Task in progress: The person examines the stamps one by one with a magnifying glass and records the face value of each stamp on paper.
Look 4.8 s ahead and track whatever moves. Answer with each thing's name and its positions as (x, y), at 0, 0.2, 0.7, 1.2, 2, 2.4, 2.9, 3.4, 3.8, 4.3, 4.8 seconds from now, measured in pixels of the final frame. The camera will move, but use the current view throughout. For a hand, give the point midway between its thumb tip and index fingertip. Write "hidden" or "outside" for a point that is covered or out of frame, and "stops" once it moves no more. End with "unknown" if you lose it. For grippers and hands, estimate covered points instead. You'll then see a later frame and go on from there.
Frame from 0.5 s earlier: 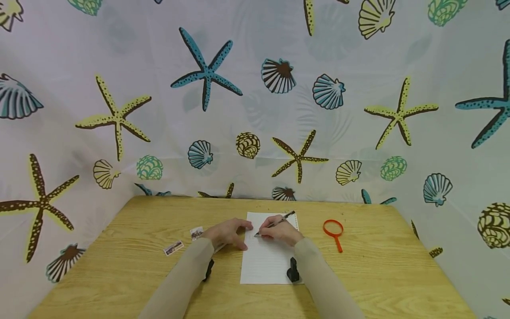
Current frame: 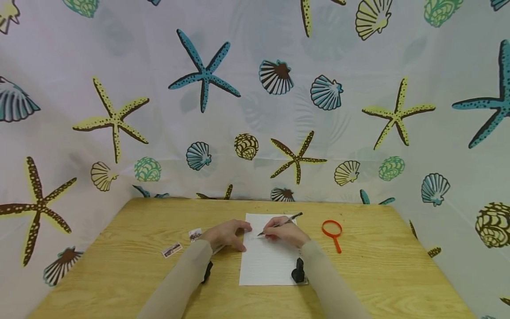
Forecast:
black pen: (280, 224) (284, 224) (289, 222) (287, 230) (291, 232) (300, 234) (311, 239) (315, 240) (317, 239) (314, 239) (311, 239)
left hand: (237, 231) (238, 230) (239, 230) (239, 225) (236, 222) (233, 222) (230, 223) (228, 223) (225, 223) stops
right hand: (250, 224) (253, 223) (257, 219) (260, 218) (269, 211) (277, 216) (286, 221) (289, 226) stops

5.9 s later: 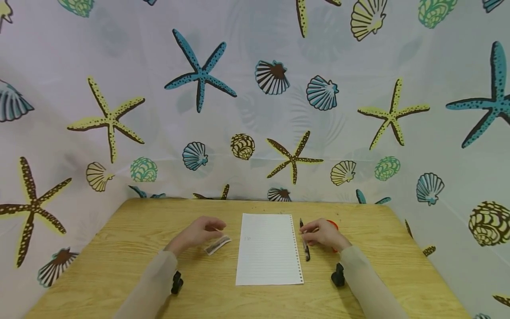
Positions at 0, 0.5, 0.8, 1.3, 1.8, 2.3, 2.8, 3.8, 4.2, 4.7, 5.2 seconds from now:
red magnifying glass: (334, 227) (334, 227) (334, 227) (334, 227) (326, 235) (329, 236) (330, 236) (329, 235) (330, 234) (324, 232) (313, 231)
left hand: (214, 222) (206, 223) (200, 222) (190, 221) (182, 221) (178, 221) (175, 226) (161, 240) stops
right hand: (284, 226) (290, 223) (295, 223) (303, 225) (307, 231) (307, 232) (308, 233) (307, 232) (307, 232) (302, 228) (294, 229)

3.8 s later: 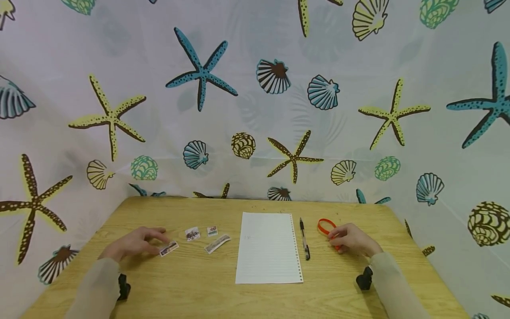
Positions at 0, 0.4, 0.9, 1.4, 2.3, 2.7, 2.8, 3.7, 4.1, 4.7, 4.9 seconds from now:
red magnifying glass: (330, 233) (331, 232) (325, 229) (314, 229) (276, 230) (265, 233) (265, 233) (252, 235) (246, 236) (236, 237) (232, 238)
right hand: (308, 232) (307, 231) (302, 228) (294, 228) (271, 229) (264, 231) (264, 231) (251, 231) (245, 232) (235, 232) (233, 233)

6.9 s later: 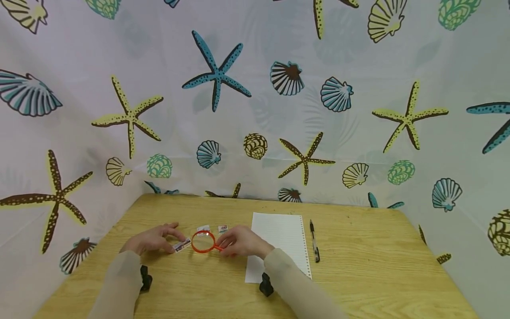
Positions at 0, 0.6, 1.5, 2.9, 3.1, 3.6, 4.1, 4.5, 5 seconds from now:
red magnifying glass: (212, 245) (203, 247) (190, 251) (187, 252) (188, 252) (190, 251) (196, 249) (208, 244) (228, 241)
right hand: (210, 241) (202, 242) (192, 245) (191, 245) (191, 245) (192, 245) (198, 243) (208, 239) (226, 237)

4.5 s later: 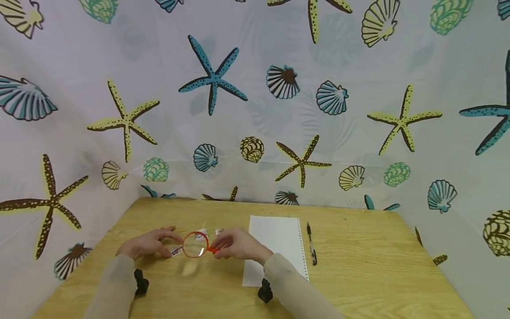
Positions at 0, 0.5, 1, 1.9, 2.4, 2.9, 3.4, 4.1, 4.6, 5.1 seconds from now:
red magnifying glass: (205, 248) (226, 243) (255, 237) (283, 228) (293, 226) (306, 226) (320, 229) (330, 236) stops
left hand: (171, 240) (175, 227) (185, 217) (212, 211) (229, 218) (240, 224) (245, 233) (245, 235) stops
right hand: (204, 243) (223, 240) (245, 239) (264, 232) (273, 229) (283, 228) (294, 230) (304, 235) stops

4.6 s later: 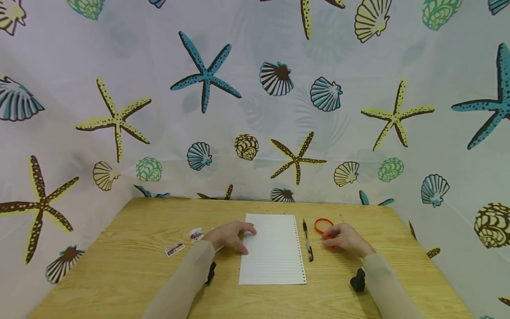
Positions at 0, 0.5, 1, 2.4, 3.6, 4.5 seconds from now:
right hand: (303, 232) (302, 232) (303, 233) (286, 227) stops

